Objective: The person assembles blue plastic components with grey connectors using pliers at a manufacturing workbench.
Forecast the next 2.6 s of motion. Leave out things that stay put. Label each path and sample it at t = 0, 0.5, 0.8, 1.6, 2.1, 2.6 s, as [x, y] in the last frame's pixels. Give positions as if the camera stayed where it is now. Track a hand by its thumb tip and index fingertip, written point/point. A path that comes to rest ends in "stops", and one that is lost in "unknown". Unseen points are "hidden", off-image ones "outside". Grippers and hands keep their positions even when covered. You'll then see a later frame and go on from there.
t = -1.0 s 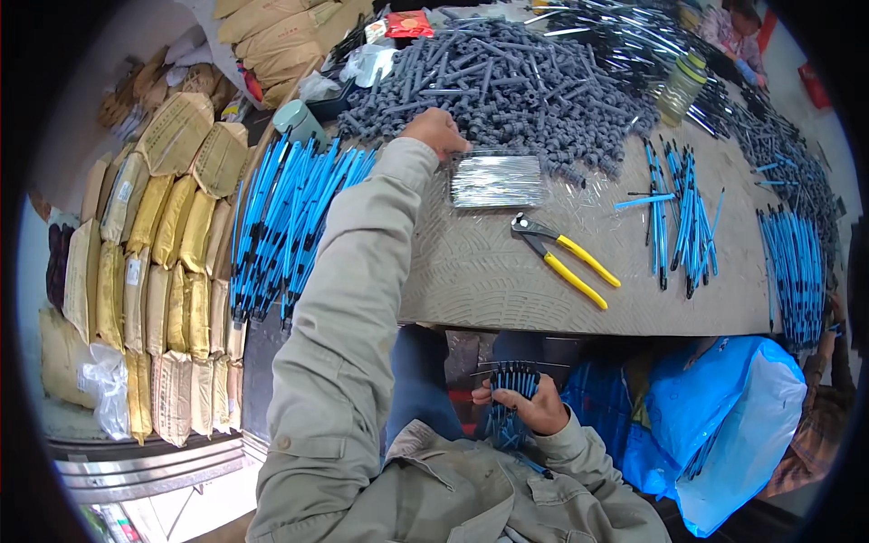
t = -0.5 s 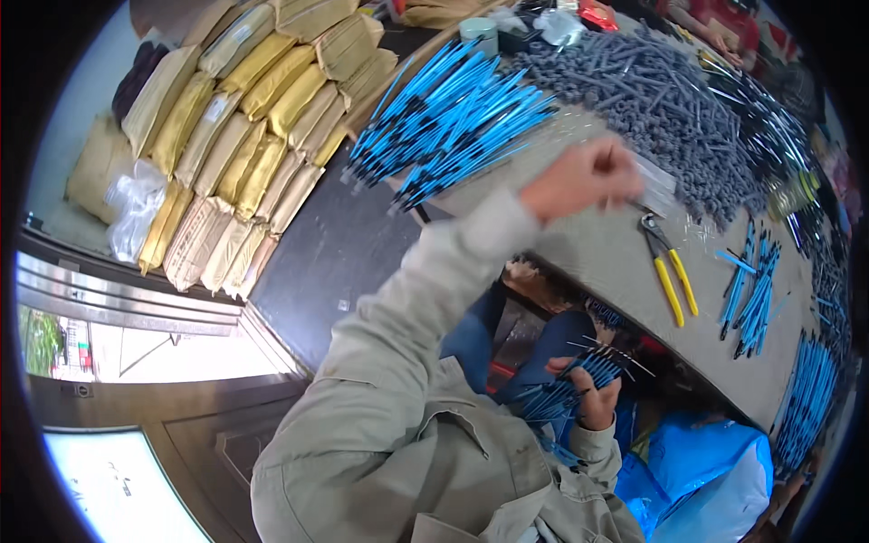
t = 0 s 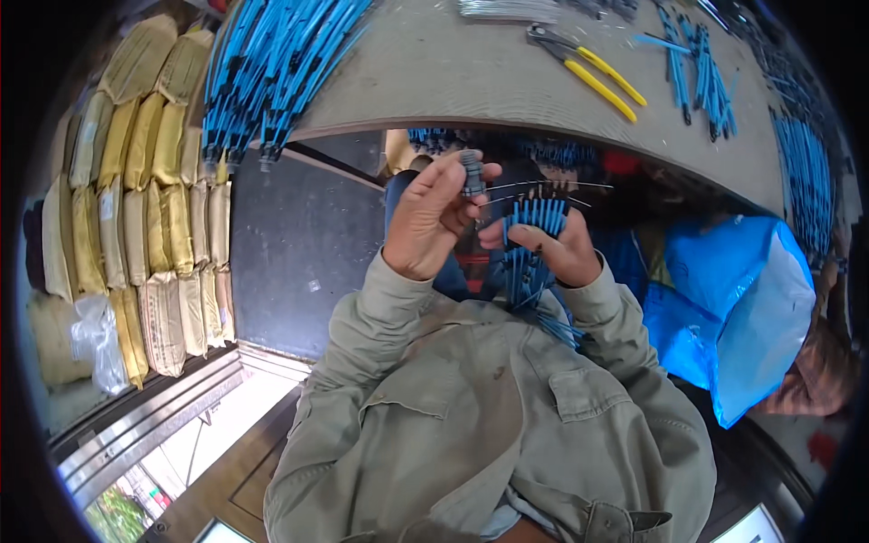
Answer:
grey plastic connector: [471, 172] [490, 180] [493, 180] [504, 178] [507, 186] [498, 193]
left hand: [454, 171]/[474, 155] [468, 171]/[479, 159] [470, 173]/[476, 162] [502, 213]/[491, 158] [505, 224]/[494, 167] [506, 223]/[487, 177]

